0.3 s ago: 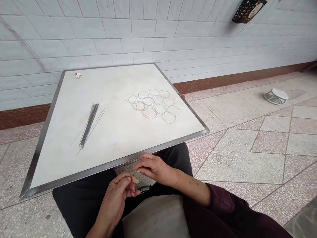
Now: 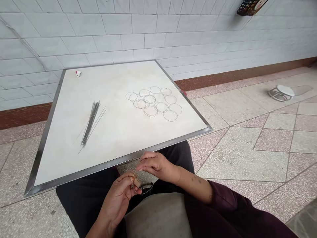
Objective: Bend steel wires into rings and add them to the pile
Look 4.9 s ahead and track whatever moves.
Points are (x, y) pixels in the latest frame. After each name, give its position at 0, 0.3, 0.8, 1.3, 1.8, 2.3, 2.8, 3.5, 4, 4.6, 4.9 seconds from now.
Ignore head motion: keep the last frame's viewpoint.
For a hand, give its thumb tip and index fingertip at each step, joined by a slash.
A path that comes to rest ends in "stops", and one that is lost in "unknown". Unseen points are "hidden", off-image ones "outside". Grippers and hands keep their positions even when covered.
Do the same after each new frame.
thin steel wire ring: (144, 181) (144, 181) (145, 182) (147, 184) (146, 180) (147, 179) (145, 173) (146, 161) (147, 162) (148, 164) (149, 167)
left hand: (137, 177)/(137, 183) (137, 178)/(136, 184) (137, 179)/(137, 183) (141, 181)/(142, 187) (138, 175)/(142, 178) (138, 176)/(142, 185) (139, 174)/(141, 184) (137, 161)/(141, 165) (139, 161)/(143, 166) (141, 163)/(143, 169) (141, 164)/(145, 170)
right hand: (140, 171)/(136, 171) (140, 171)/(136, 171) (141, 170)/(137, 174) (139, 177)/(136, 178) (140, 175)/(139, 175) (141, 176)/(139, 176) (141, 174)/(137, 172) (145, 157)/(140, 158) (144, 157)/(140, 159) (145, 159)/(140, 161) (145, 162)/(141, 159)

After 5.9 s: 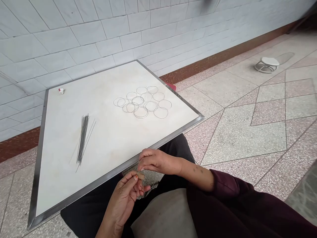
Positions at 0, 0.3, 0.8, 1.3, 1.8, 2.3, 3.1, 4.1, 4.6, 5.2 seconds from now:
thin steel wire ring: (147, 176) (149, 178) (148, 177) (146, 176) (137, 169) (132, 166) (124, 162) (129, 156) (143, 140) (142, 136)
left hand: (138, 175)/(142, 177) (141, 179)/(142, 180) (141, 180)/(142, 182) (137, 179)/(137, 181) (130, 178)/(131, 181) (127, 177)/(126, 179) (123, 174)/(118, 174) (126, 165)/(124, 166) (139, 140)/(137, 140) (137, 138)/(138, 139)
right hand: (141, 171)/(138, 171) (141, 174)/(139, 174) (141, 175)/(137, 172) (139, 168)/(134, 168) (138, 155)/(137, 162) (144, 148)/(138, 157) (136, 163)/(136, 160) (139, 154)/(137, 155) (149, 134)/(148, 136) (149, 135)/(148, 136)

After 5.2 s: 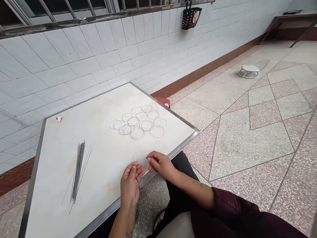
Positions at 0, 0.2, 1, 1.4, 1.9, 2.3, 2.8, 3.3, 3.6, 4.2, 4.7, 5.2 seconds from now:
thin steel wire ring: (141, 161) (140, 159) (145, 145) stops
left hand: (136, 164)/(136, 165) (135, 161)/(135, 160) (138, 144)/(138, 136) (138, 143)/(135, 134) (139, 144)/(136, 135) (138, 147)/(137, 138) (138, 147)/(137, 138) (138, 147)/(136, 138) (136, 149)/(135, 139) (138, 150)/(136, 139) (138, 149)/(138, 139) (139, 148)/(140, 139)
right hand: (147, 159)/(147, 160) (147, 158)/(146, 158) (152, 148)/(151, 142) (142, 157)/(142, 136) (141, 153)/(143, 138) (142, 151)/(143, 138) (141, 151)/(142, 136) (141, 150)/(142, 136) (140, 153)/(143, 135) (141, 154)/(143, 136) stops

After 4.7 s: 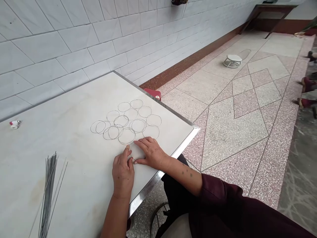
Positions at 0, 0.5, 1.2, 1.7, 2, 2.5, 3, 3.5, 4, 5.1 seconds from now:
left hand: (130, 158)/(129, 146) (131, 158)/(131, 146) (134, 157)/(130, 146) (133, 156)/(130, 146) (133, 157)/(131, 146) (133, 156)/(131, 146) (133, 156)/(131, 146) (124, 158)/(124, 147) (129, 161)/(123, 148) (128, 160)/(130, 149)
right hand: (134, 165)/(133, 143) (134, 166)/(134, 141) (140, 159)/(138, 143) (140, 162)/(137, 141) (139, 159)/(138, 143) (139, 159)/(138, 143) (139, 162)/(138, 141) (138, 165)/(137, 140) (136, 167)/(136, 142) (136, 164)/(135, 148)

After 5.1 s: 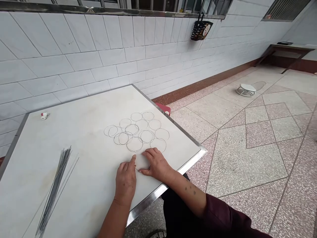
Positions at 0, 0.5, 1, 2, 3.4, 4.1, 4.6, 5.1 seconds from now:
thin steel wire ring: (143, 162) (142, 160) (142, 160) (142, 158) (139, 159) (139, 174) (143, 216) outside
left hand: (134, 166)/(138, 155) (135, 166)/(139, 154) (137, 165)/(138, 152) (136, 163)/(137, 153) (130, 165)/(125, 155) (129, 173)/(131, 169) (131, 217)/(137, 223) outside
right hand: (140, 172)/(142, 156) (140, 169)/(141, 156) (141, 168)/(141, 149) (144, 164)/(143, 148) (135, 154)/(133, 156) (138, 165)/(135, 165) (139, 212)/(133, 214) outside

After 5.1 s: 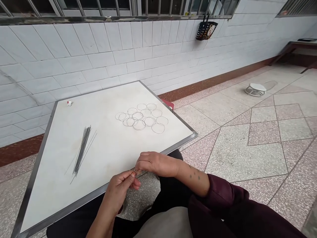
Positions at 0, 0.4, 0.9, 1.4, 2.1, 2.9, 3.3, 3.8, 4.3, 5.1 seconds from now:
thin steel wire ring: (144, 172) (146, 176) (146, 176) (147, 179) (139, 177) (129, 170) (125, 163) (123, 166) (123, 167) (123, 163)
left hand: (137, 172)/(141, 180) (139, 176)/(143, 180) (139, 175)/(142, 175) (141, 177)/(141, 177) (131, 178)/(132, 178) (122, 174)/(121, 170) (119, 171)/(114, 170) (119, 178)/(113, 171) (119, 173)/(116, 172) (115, 172)/(117, 172)
right hand: (140, 170)/(138, 174) (141, 173)/(137, 177) (141, 171)/(138, 174) (139, 173)/(135, 173) (134, 167)/(129, 170) (131, 157)/(131, 160) (130, 172)/(128, 165) (130, 170)/(128, 169) (129, 172)/(129, 172) (124, 180)/(122, 175)

